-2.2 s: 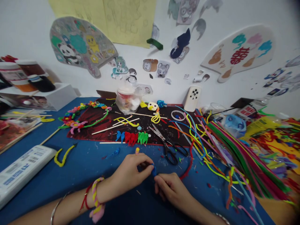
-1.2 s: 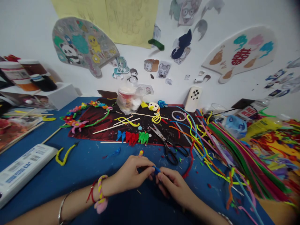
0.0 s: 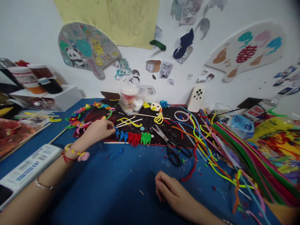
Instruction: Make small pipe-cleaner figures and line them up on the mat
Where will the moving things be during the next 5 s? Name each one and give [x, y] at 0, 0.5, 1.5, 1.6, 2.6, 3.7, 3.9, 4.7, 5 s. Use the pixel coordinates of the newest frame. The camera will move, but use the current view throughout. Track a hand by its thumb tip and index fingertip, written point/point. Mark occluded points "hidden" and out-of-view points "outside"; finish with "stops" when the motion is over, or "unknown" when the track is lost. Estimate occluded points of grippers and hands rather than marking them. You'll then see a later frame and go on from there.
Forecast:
small folded blue pipe-cleaner piece: [120, 151] [120, 151] [120, 151] [120, 151] [119, 147] [120, 137] [122, 136] [125, 136] [125, 136]
left hand: [114, 129]/[113, 130] [116, 133]/[116, 134] [120, 135]/[123, 131] [120, 136]/[123, 131] [119, 150]/[124, 151] [122, 132]/[125, 134] stops
right hand: [157, 180]/[158, 191] [157, 181]/[158, 192] [155, 185]/[158, 196] [155, 185]/[158, 196] [155, 188]/[157, 197] stops

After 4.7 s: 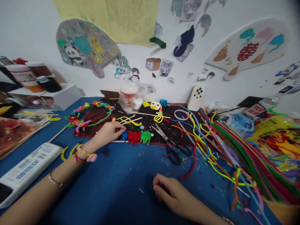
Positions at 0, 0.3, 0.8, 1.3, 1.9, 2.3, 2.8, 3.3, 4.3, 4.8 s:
long blue pipe cleaner: [198, 129] [198, 129] [198, 129] [198, 129] [198, 129] [198, 129] [198, 129] [198, 129] [198, 129] [223, 93]
left hand: [123, 130]/[126, 130] [124, 131]/[127, 132] [123, 131]/[126, 131] [124, 131]/[126, 130] [123, 133]/[126, 131] [123, 131]/[126, 130] [131, 132]/[132, 133] [149, 148]/[152, 150] [154, 167]/[154, 174] [152, 168]/[156, 173]
right hand: [155, 187]/[157, 194] [155, 187]/[157, 195] [155, 187]/[157, 194] [155, 187]/[157, 195] [155, 187]/[157, 195] [155, 187]/[157, 194] [180, 156]/[174, 155] [211, 136]/[211, 139] unknown

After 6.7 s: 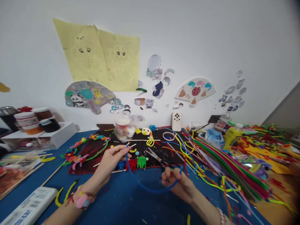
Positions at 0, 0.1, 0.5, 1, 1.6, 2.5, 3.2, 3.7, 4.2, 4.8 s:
long blue pipe cleaner: [151, 191] [148, 194] [152, 204] [152, 216] outside [143, 169] [143, 170] [142, 169] [141, 169] [142, 171]
left hand: [130, 149]/[130, 150] [136, 157]/[136, 161] [149, 185]/[151, 187] [151, 182]/[151, 182] [151, 181]/[150, 183] [131, 155]/[130, 156] stops
right hand: [180, 177]/[178, 180] [171, 177]/[168, 180] [156, 186]/[154, 187] [153, 187]/[153, 190] [151, 189]/[150, 189] [157, 189]/[155, 186] [159, 186]/[158, 188] [157, 182]/[156, 184] [156, 182]/[154, 184] [157, 188]/[154, 191]

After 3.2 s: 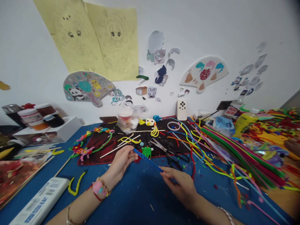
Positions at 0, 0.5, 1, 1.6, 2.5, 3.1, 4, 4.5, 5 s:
right hand: [165, 176]/[164, 179] [162, 172]/[162, 174] [162, 172]/[160, 174] [163, 178]/[160, 181] [162, 183]/[160, 185] [163, 183]/[158, 183] [163, 181]/[160, 182] [163, 178]/[161, 180] [164, 176]/[160, 179]

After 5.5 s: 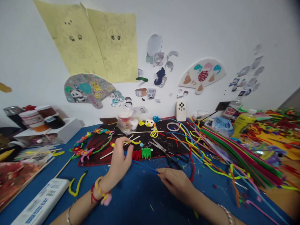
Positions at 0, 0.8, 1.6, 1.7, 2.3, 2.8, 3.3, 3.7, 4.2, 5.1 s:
long blue pipe cleaner: [144, 166] [149, 161] [138, 147] [137, 147] [138, 147] [138, 147] [144, 153] [149, 161] [148, 158] [157, 170]
black-handled scissors: [167, 154] [168, 153] [169, 149] [169, 154] [154, 176] [154, 176] [157, 172] [157, 170] [169, 158] [170, 152]
left hand: [135, 149]/[133, 143] [147, 167]/[149, 165] [141, 150]/[139, 150] [140, 149]/[139, 149] [138, 152]/[140, 150] [137, 152]/[141, 150] [141, 158]/[144, 154] [144, 166]/[149, 164] [143, 162]/[148, 161] [157, 173]/[156, 179]
right hand: [163, 178]/[159, 180] [177, 160]/[179, 157] [174, 175]/[167, 166] [181, 188]/[166, 176] [175, 199]/[163, 211] [176, 200]/[164, 210] [174, 191]/[161, 206] [172, 183]/[161, 200] [176, 176]/[168, 188] [159, 169]/[159, 174]

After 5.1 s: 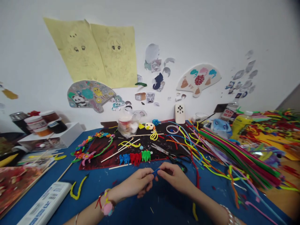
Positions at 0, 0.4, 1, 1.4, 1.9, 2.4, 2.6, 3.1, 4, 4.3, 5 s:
long blue pipe cleaner: [156, 172] [164, 161] [155, 172] [153, 171] [153, 170] [153, 190] [154, 195] [155, 195] [158, 169] [158, 170] [158, 167]
left hand: [156, 175]/[155, 181] [151, 173]/[153, 178] [144, 157]/[150, 158] [145, 159]/[148, 156] [140, 155]/[140, 153] [152, 167]/[150, 168] [157, 174]/[155, 175] [158, 177]/[156, 179] [153, 177]/[155, 177] [153, 178]/[154, 179] [151, 176]/[153, 170]
right hand: [158, 171]/[158, 176] [181, 150]/[180, 154] [174, 172]/[169, 172] [166, 177]/[165, 177] [166, 177]/[166, 177] [163, 179]/[162, 179] [161, 174]/[160, 175] [158, 174]/[157, 175] [165, 162]/[164, 164] stops

